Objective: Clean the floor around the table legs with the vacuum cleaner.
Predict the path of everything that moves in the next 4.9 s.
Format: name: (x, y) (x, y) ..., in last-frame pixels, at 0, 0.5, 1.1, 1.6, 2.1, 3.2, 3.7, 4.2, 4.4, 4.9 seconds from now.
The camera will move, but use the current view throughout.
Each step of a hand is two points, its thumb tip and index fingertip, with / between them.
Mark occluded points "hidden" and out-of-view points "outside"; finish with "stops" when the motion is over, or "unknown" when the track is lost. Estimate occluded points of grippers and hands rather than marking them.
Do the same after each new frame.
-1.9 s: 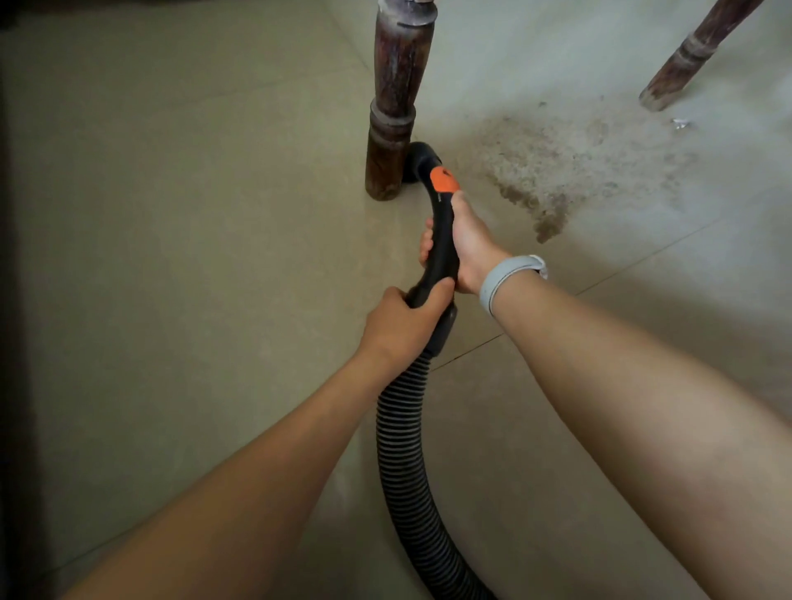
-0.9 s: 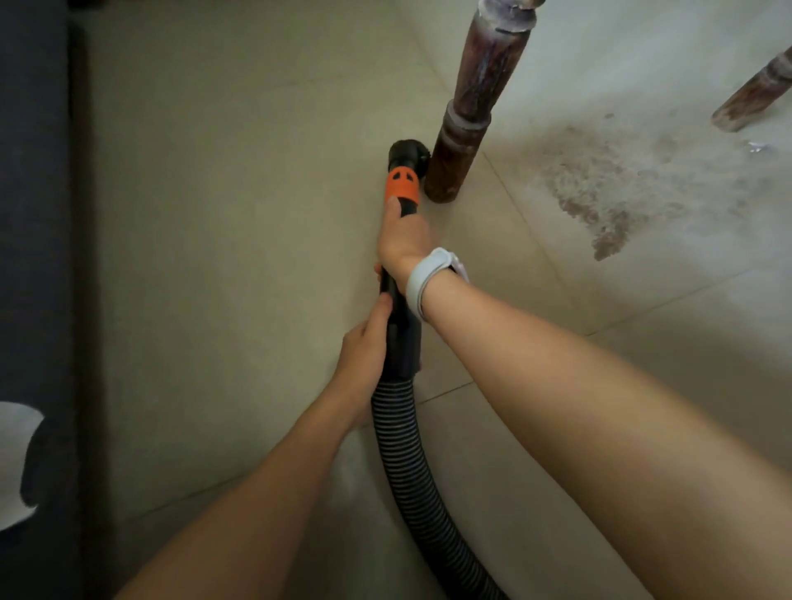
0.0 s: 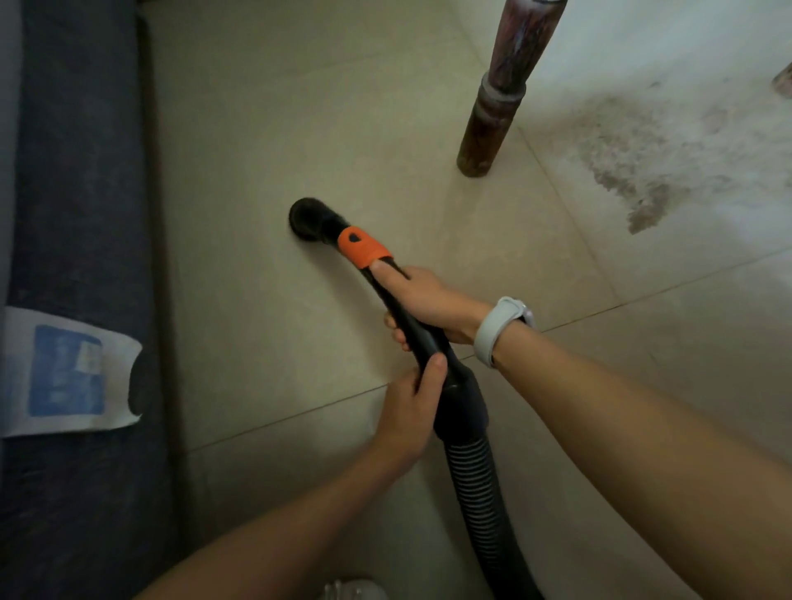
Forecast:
black vacuum hose wand with orange collar and brush nozzle: (390, 288) (494, 277) (644, 285) (681, 321) (665, 324) (684, 296) (702, 261) (725, 297) (718, 306) (702, 277)
left hand: (450, 350)/(458, 377) (520, 361)/(526, 388) (625, 335)/(600, 364) (672, 409)/(607, 386) (635, 407)/(583, 379) (650, 372)/(606, 347) (688, 336)/(634, 317) (709, 395)/(654, 358) (706, 407)/(650, 369) (689, 364)/(640, 335)
right hand: (371, 262)/(381, 291) (479, 247)/(479, 282) (630, 250)/(617, 281) (672, 280)/(646, 313) (665, 298)/(635, 322) (680, 273)/(651, 300) (704, 237)/(669, 268) (723, 277)/(695, 306) (714, 288)/(685, 314) (704, 257)/(675, 285)

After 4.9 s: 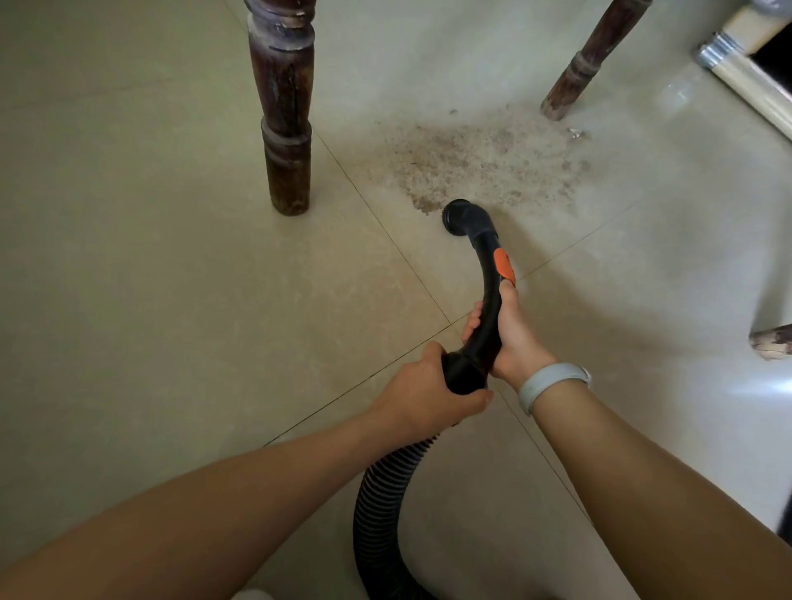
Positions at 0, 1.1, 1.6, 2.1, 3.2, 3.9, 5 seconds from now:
black vacuum hose wand with orange collar and brush nozzle: (493, 301) (483, 292) (462, 284) (468, 260) (401, 278) (397, 251) (362, 218)
left hand: (489, 389)/(453, 365) (482, 376)/(444, 356) (461, 371)/(427, 351) (461, 336)/(436, 323) (385, 360)/(368, 346) (390, 324)/(372, 317) (377, 287)/(363, 292)
right hand: (496, 277)/(478, 308) (487, 266)/(469, 290) (466, 262)/(447, 289) (471, 232)/(451, 263) (400, 261)/(390, 286) (393, 233)/(391, 256) (343, 194)/(361, 222)

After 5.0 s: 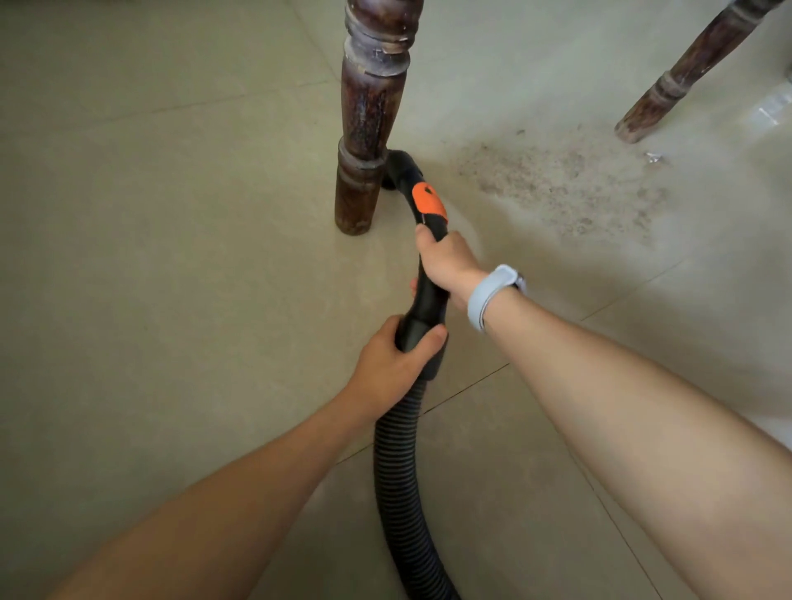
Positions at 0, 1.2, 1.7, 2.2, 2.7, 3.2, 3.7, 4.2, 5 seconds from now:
black vacuum hose wand with orange collar and brush nozzle: (433, 247) (465, 343) (469, 324) (446, 269) (519, 308) (486, 287) (432, 216) (435, 172) (461, 234)
left hand: (447, 324)/(430, 327) (480, 458)/(450, 448) (483, 420)/(448, 406) (462, 348)/(432, 348) (513, 388)/(482, 370) (464, 362)/(439, 373) (410, 259)/(431, 308) (428, 219)/(437, 267) (429, 297)/(427, 336)
right hand: (413, 221)/(426, 248) (447, 322)/(448, 345) (452, 300)/(449, 324) (437, 248)/(432, 272) (515, 284)/(501, 310) (483, 264)/(484, 287) (418, 195)/(417, 221) (428, 152)/(427, 183) (448, 223)/(441, 249)

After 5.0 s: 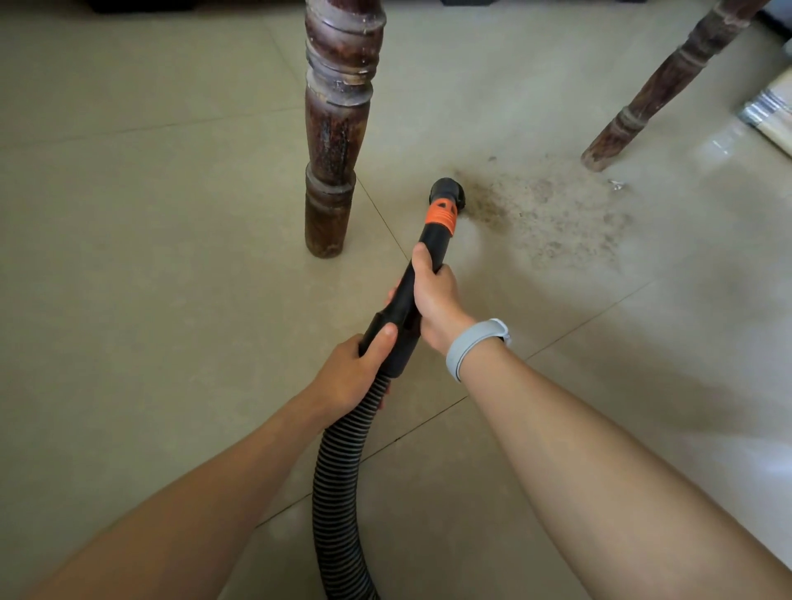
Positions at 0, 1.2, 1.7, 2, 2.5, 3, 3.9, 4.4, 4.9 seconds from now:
black vacuum hose wand with orange collar and brush nozzle: (427, 257) (553, 340) (511, 323) (491, 289) (461, 227) (477, 219) (546, 290) (588, 326) (605, 347)
left hand: (394, 321)/(394, 360) (501, 398)/(463, 382) (467, 391)/(433, 374) (455, 363)/(425, 352) (438, 285)/(419, 292) (458, 274)/(439, 287) (512, 358)/(485, 365) (540, 385)/(504, 384) (550, 395)/(510, 385)
right hand: (414, 247)/(409, 272) (544, 318)/(520, 342) (500, 303)/(484, 331) (479, 275)/(469, 302) (454, 212)/(444, 239) (472, 204)/(462, 230) (537, 278)/(524, 304) (578, 312)/(559, 337) (597, 326)/(567, 352)

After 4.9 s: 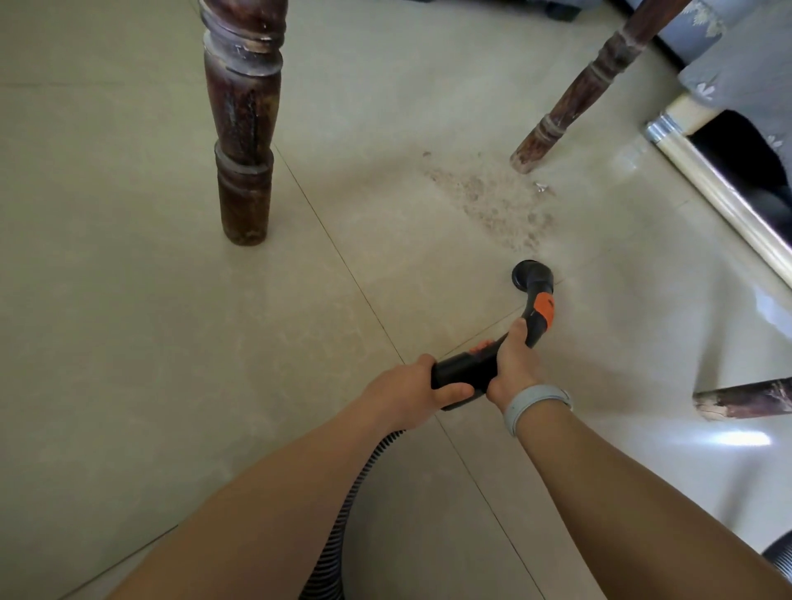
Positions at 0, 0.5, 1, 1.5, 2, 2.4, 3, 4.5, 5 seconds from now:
black vacuum hose wand with orange collar and brush nozzle: (521, 336) (465, 375) (461, 413) (561, 376) (569, 385) (459, 412) (494, 455) hidden hidden
left hand: (470, 384)/(435, 375) (401, 423)/(369, 432) (405, 490)/(369, 491) (460, 427)/(437, 414) (482, 461)/(460, 431) (414, 506)/(388, 471) (416, 540)/(396, 524) unknown
right hand: (515, 317)/(489, 342) (458, 355)/(426, 382) (449, 393)/(424, 421) (551, 344)/(530, 367) (560, 360)/(542, 383) (433, 391)/(420, 411) (483, 422)/(480, 436) unknown

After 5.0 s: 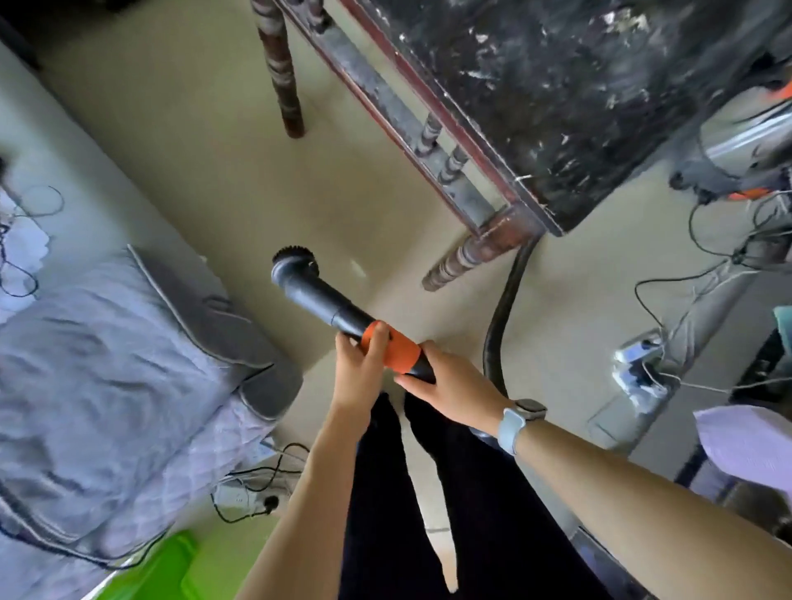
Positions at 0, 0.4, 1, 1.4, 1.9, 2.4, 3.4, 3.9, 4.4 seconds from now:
black vacuum hose wand with orange collar and brush nozzle: (421, 369) (599, 416) outside outside outside outside outside outside outside
left hand: (386, 319)/(373, 334) (584, 361)/(562, 353) outside outside outside outside outside outside outside
right hand: (393, 374)/(413, 363) (570, 425)/(587, 414) outside outside outside outside outside outside outside

